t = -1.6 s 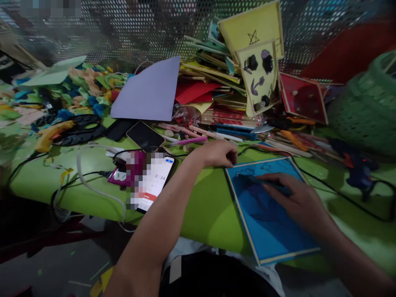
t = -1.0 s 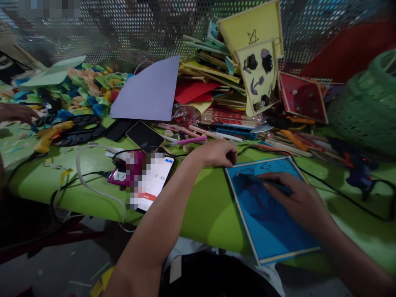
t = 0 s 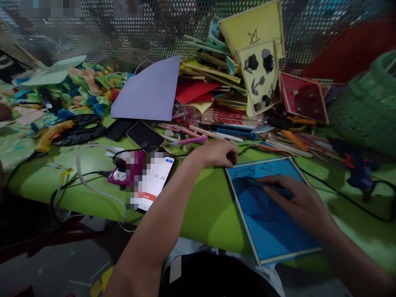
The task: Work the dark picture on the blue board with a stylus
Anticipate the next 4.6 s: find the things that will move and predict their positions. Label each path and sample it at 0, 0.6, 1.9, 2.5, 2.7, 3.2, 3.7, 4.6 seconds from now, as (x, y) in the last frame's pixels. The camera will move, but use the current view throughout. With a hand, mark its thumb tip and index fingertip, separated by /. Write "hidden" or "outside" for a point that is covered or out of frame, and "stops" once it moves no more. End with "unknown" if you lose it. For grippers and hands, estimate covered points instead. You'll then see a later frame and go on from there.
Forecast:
right hand: (263, 188)/(256, 183) (265, 184)/(258, 178) (266, 182)/(259, 176) (267, 182)/(260, 177) (268, 182)/(261, 177) (268, 182)/(261, 177) (267, 181)/(260, 176) (265, 187)/(258, 182)

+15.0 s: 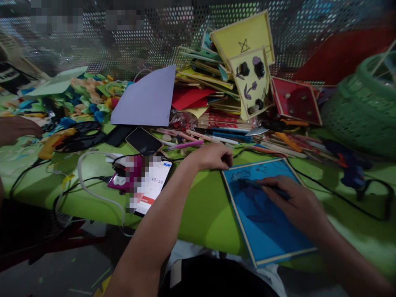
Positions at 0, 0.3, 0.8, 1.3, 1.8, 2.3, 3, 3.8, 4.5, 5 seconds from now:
right hand: (263, 188)/(255, 185) (264, 187)/(257, 184) (265, 184)/(258, 181) (265, 183)/(258, 180) (267, 181)/(260, 179) (267, 181)/(260, 178) (265, 182)/(259, 178) (268, 181)/(261, 178) (264, 184)/(257, 181) (265, 185)/(258, 182)

